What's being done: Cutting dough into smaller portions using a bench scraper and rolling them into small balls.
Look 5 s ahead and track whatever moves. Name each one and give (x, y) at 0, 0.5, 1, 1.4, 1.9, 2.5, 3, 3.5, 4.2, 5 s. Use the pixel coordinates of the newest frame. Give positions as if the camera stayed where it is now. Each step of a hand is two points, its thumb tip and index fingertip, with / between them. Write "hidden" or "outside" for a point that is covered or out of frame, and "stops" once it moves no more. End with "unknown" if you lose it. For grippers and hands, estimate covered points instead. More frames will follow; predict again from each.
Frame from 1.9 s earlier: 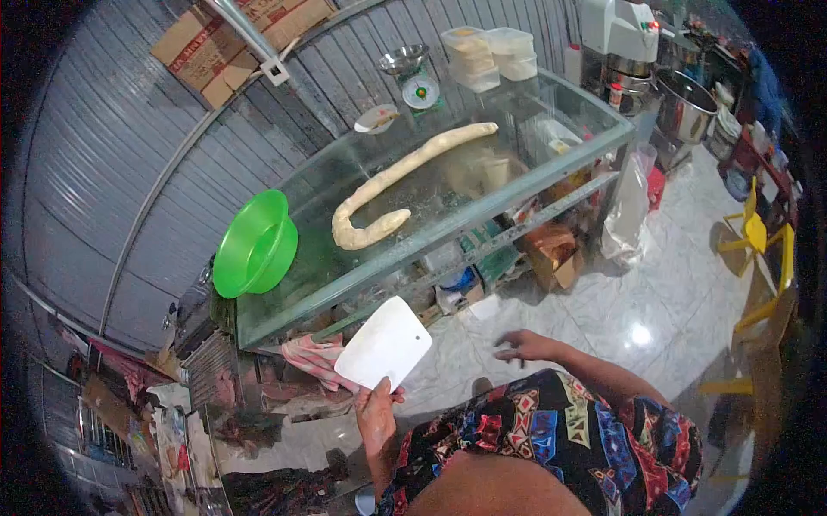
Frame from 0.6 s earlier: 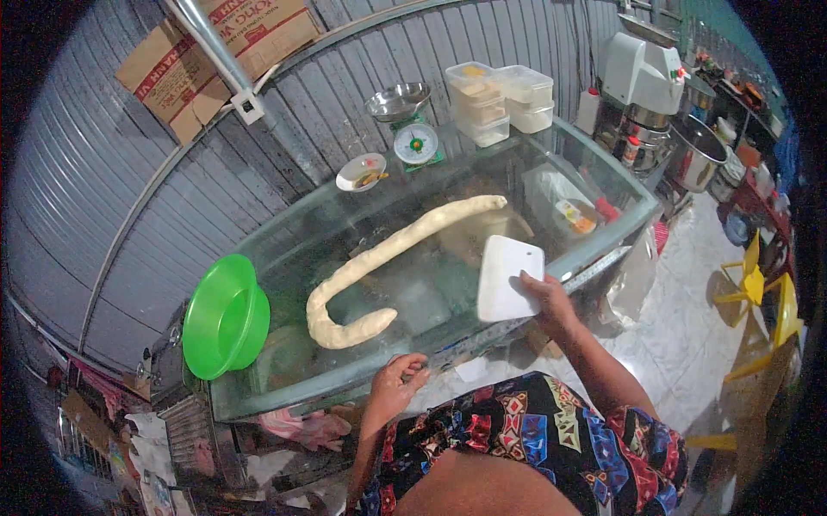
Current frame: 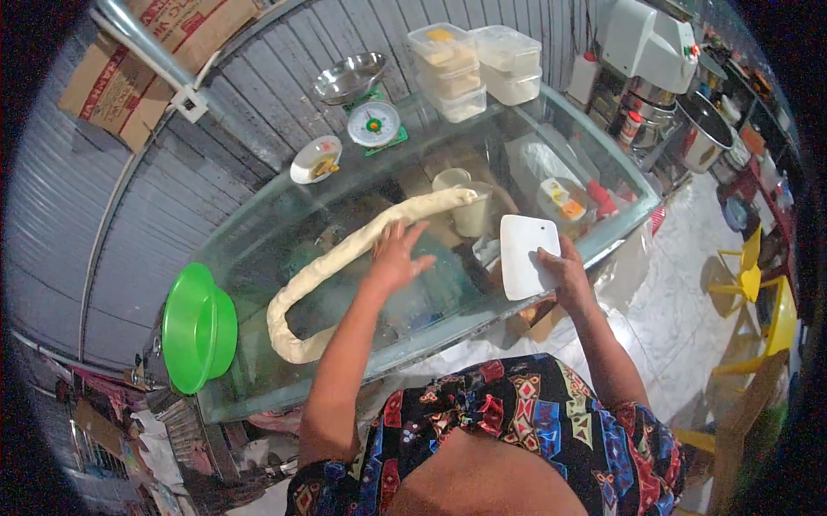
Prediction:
white plastic bench scraper: (530, 257) (526, 270) (489, 232) (444, 224) (441, 228) (432, 224) (423, 219) (414, 213) (434, 226) (432, 230)
long dough log: (332, 262) (340, 266) (336, 270) (312, 288) (315, 288) (315, 284) (315, 278) (306, 278) (309, 281) (311, 290)
left hand: (430, 261)/(424, 223) (451, 224)/(441, 197) (452, 234)/(441, 210) (422, 234)/(417, 212) (432, 242)/(428, 224) (436, 241)/(432, 228) (438, 237)/(423, 213) (423, 244)/(407, 211) (432, 244)/(420, 212) (424, 244)/(421, 227)
right hand: (541, 252)/(543, 235) (533, 274)/(550, 226) (499, 240)/(504, 186) (453, 227)/(439, 180) (445, 227)/(433, 186) (438, 231)/(433, 189) (424, 236)/(418, 201) (403, 230)/(398, 203) (450, 232)/(433, 194) (444, 228)/(424, 187)

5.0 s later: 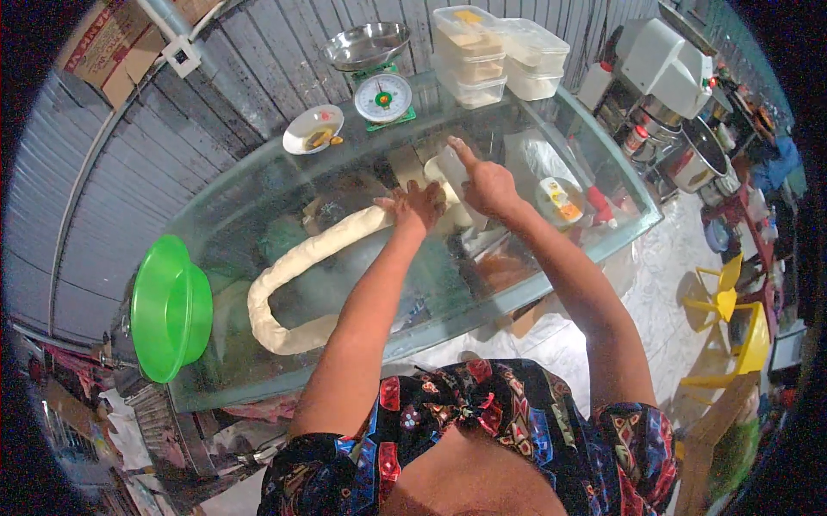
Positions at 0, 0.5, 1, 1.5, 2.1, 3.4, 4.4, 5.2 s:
white plastic bench scraper: (460, 184) (462, 187) (459, 185) (445, 181) (451, 191) (463, 184) (453, 181) (482, 202)
long dough log: (308, 254) (316, 252) (321, 254) (326, 251) (331, 247) (319, 255) (327, 254) (318, 259)
left hand: (440, 206)/(437, 187) (454, 207)/(447, 185) (460, 208)/(455, 190) (449, 209)/(433, 184) (444, 197)/(421, 177) (453, 212)/(441, 188) (460, 205)/(451, 188) (447, 215)/(431, 184)
right hand: (473, 183)/(455, 137) (474, 188)/(455, 147) (460, 196)/(454, 152) (439, 199)/(429, 167) (430, 203)/(421, 172) (469, 193)/(457, 151) (457, 194)/(445, 151) (488, 200)/(467, 162)

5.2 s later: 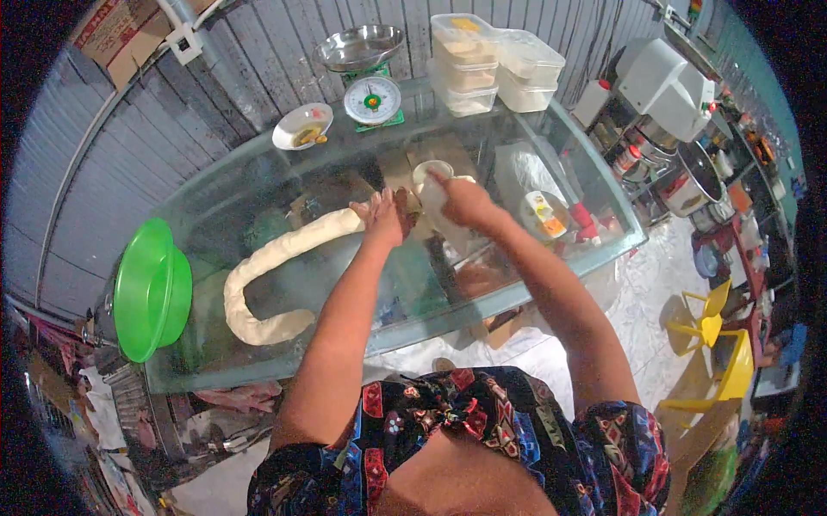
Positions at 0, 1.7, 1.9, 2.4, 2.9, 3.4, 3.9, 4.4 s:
white plastic bench scraper: (442, 210) (404, 187) (397, 188) (385, 187) (428, 225) (417, 225) (421, 223) (426, 194)
small dough piece: hidden hidden hidden hidden (410, 195) (416, 177) stops
right hand: (448, 208)/(431, 169) (408, 205)/(398, 159) (400, 200)/(394, 161) (391, 197)/(383, 163) (444, 228)/(422, 187) (419, 244)/(400, 211) (408, 236)/(397, 205) (437, 184)/(434, 148)

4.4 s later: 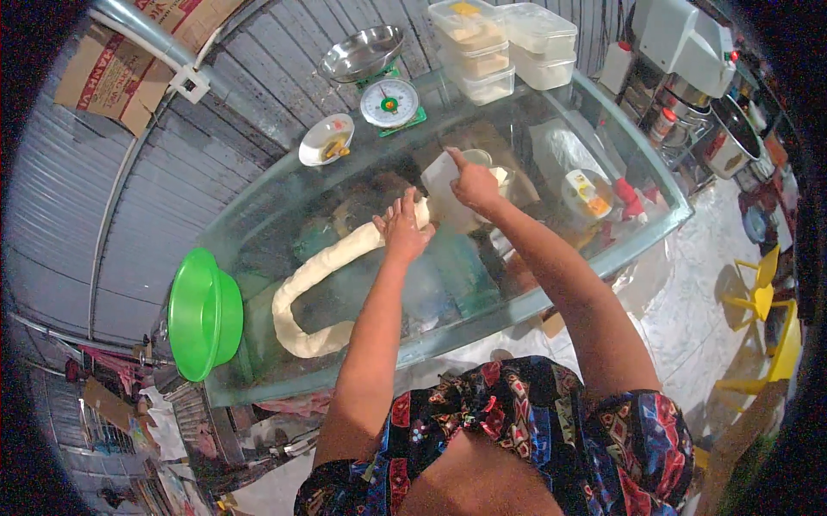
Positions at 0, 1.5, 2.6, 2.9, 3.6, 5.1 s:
white plastic bench scraper: (448, 193) (403, 189) (387, 193) (400, 199) (396, 201) (552, 189)
left hand: (431, 225)/(414, 200) (435, 223)/(428, 208) (429, 227)/(417, 208) (430, 225)/(414, 205) (420, 213)/(406, 204) (427, 228)/(408, 195)
right hand: (458, 181)/(448, 145) (433, 203)/(414, 163) (406, 201)/(391, 163) (427, 207)/(407, 171) (406, 215)/(393, 182) (511, 191)/(503, 156)

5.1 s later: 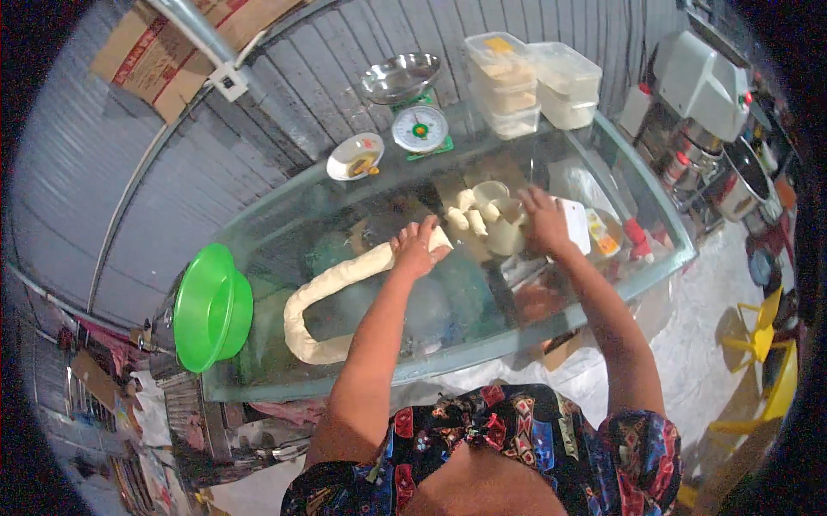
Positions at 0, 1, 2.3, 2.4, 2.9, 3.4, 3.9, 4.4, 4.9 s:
small tapered dough piece: (513, 209) (499, 209) (522, 217) hidden hidden hidden hidden (378, 287) (438, 251)
left hand: (447, 252)/(432, 218) (612, 365)/(627, 325) (431, 344)/(441, 329) (429, 320)/(448, 306) (366, 267)/(386, 243) (407, 280)/(415, 247) (358, 273)/(385, 227) (315, 255)/(340, 211) (390, 283)/(422, 229)
right hand: (530, 226)/(526, 191) (507, 225)/(511, 202) (512, 216)/(522, 212) (502, 215)/(507, 213) (401, 327)/(391, 286) (411, 240)/(412, 204) (392, 276)/(394, 219) (382, 335)/(384, 266) (415, 212)/(420, 171)

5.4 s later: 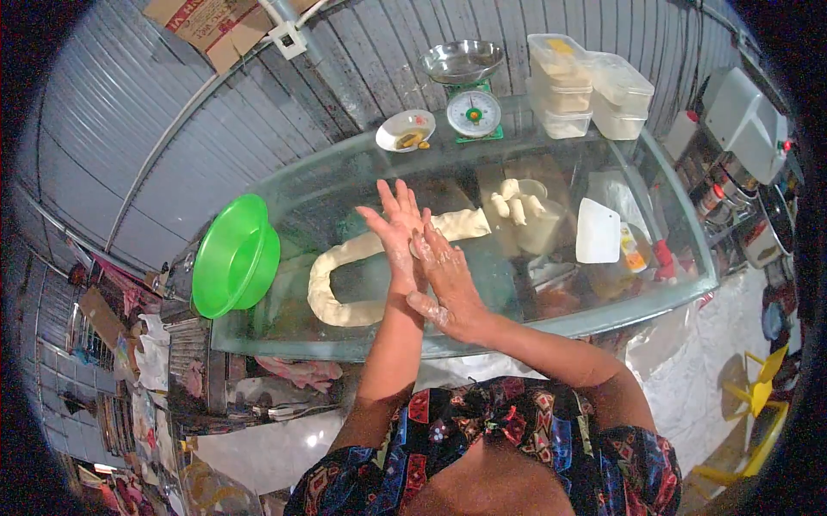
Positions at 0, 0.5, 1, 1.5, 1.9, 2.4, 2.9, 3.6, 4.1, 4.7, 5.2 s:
white plastic bench scraper: (598, 231) (598, 231) (598, 231) (598, 229) (601, 219) (587, 207) (458, 178) (444, 177) stops
small tapered dough piece: (416, 249) (477, 238) (449, 283) (426, 318) (399, 344) (385, 365) (375, 378) (422, 320) (468, 259) (468, 247) (426, 257)
left hand: (355, 213)/(387, 180) (434, 259)/(462, 215) (392, 253)/(434, 235) (411, 297)/(422, 293) (382, 326)/(390, 321) (361, 345)/(381, 340) (355, 360)/(372, 354) (370, 264)/(389, 236) (408, 274)/(447, 223) (430, 251)/(450, 202) (377, 199)/(386, 178)
right hand: (410, 299)/(420, 234) (454, 184)/(462, 153) (429, 278)/(443, 230) (576, 249)/(613, 220) (600, 243)/(625, 211) (600, 211)/(605, 203) (472, 180)/(475, 168) (393, 286)/(388, 246) (443, 198)/(450, 167) (446, 212)/(458, 163) (422, 282)/(442, 225)

